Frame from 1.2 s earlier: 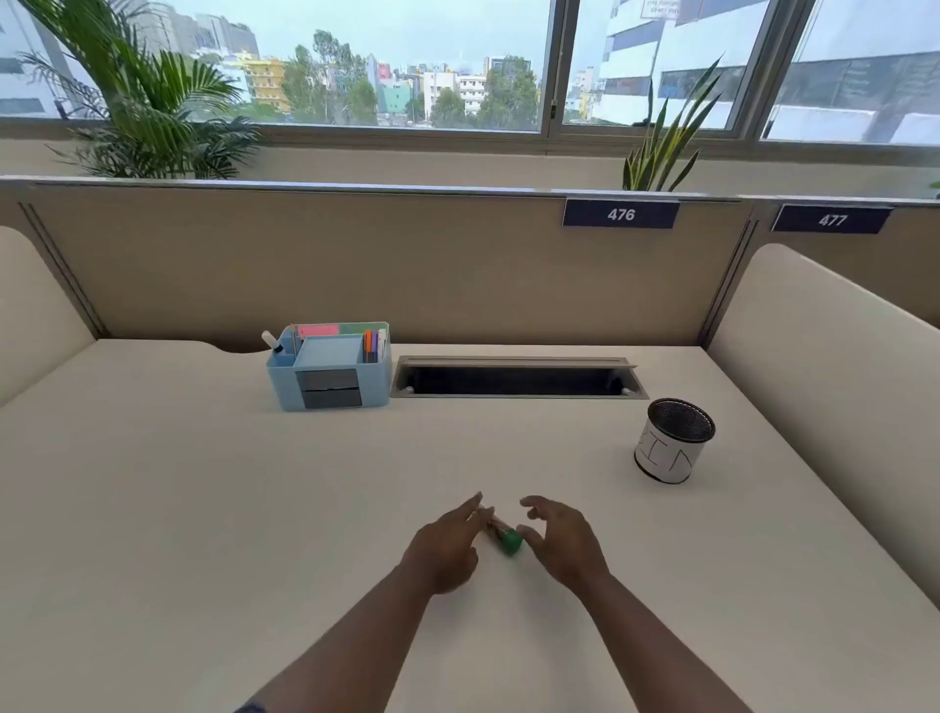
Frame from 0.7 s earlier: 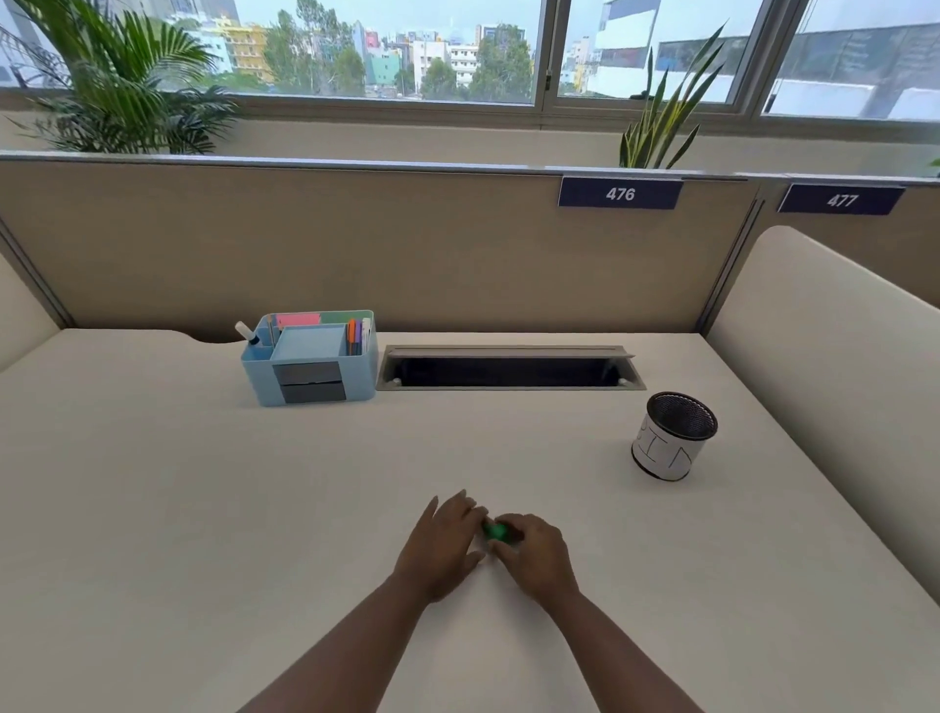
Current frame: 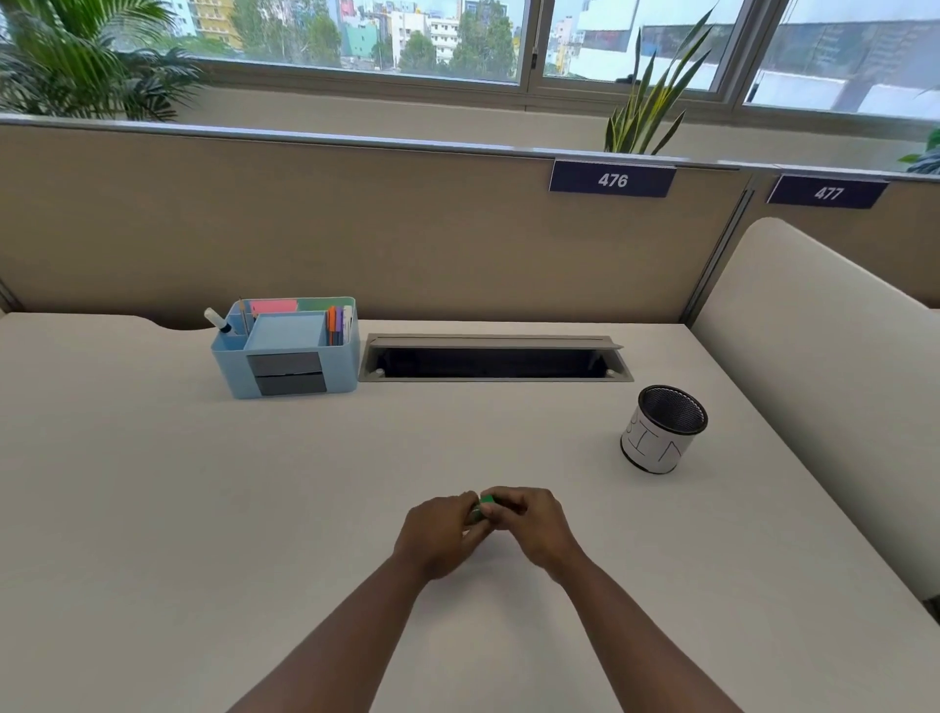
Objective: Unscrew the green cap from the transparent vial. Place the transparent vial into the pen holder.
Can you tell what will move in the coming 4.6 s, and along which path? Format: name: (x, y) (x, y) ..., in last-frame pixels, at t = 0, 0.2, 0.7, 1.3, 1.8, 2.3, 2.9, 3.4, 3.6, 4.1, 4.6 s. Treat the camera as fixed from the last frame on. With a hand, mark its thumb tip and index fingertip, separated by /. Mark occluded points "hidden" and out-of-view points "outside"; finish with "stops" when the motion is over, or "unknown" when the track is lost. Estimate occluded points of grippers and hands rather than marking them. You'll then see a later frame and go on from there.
green cap: (486, 503) (487, 490) (502, 498) (503, 513) stops
transparent vial: hidden hidden (454, 483) (454, 479) (507, 455) (610, 388) (674, 412) (681, 420) (681, 416) (695, 419) (587, 384)
left hand: (492, 512)/(473, 523) (492, 509)/(470, 516) (467, 493)/(466, 476) (472, 491)/(463, 474) (520, 465)/(509, 440) (474, 488)/(458, 447) (477, 499)/(460, 447) (476, 500)/(459, 447) (476, 499)/(459, 447) (477, 499)/(459, 447) (476, 451)/(465, 427)
right hand: (482, 507)/(474, 505) (486, 494)/(485, 481) (496, 508)/(502, 491) (493, 525)/(504, 491) (498, 485)/(505, 467) (597, 406)/(612, 399) (671, 413)/(685, 409) (680, 428)/(698, 409) (687, 424)/(703, 405) (691, 426)/(709, 410) (605, 403)/(604, 399)

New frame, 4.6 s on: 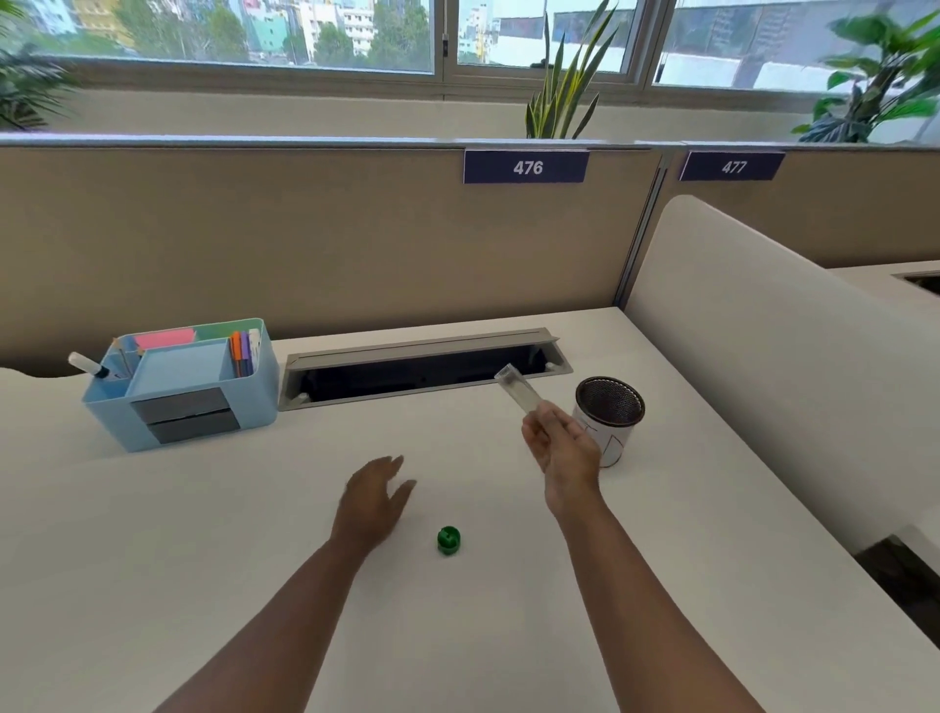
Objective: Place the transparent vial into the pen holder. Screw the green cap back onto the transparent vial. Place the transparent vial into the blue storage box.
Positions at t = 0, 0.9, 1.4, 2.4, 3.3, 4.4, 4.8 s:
green cap: (448, 540) (447, 541) (456, 418) (421, 404) (424, 424) (229, 394) (128, 366)
transparent vial: (519, 390) (389, 435) (403, 437) (403, 426) (405, 442) (198, 417) (97, 384)
left hand: (410, 476)/(397, 450) (391, 432)/(387, 423) (406, 438)/(407, 426) (402, 409)/(426, 428) (419, 444)/(416, 438) (100, 538)/(96, 506) (136, 528)/(94, 500)
right hand: (539, 408)/(537, 404) (445, 554)/(432, 528) (443, 427)/(444, 405) (429, 405)/(427, 395) (424, 434)/(423, 414) (211, 403)/(223, 382) (116, 374)/(121, 354)

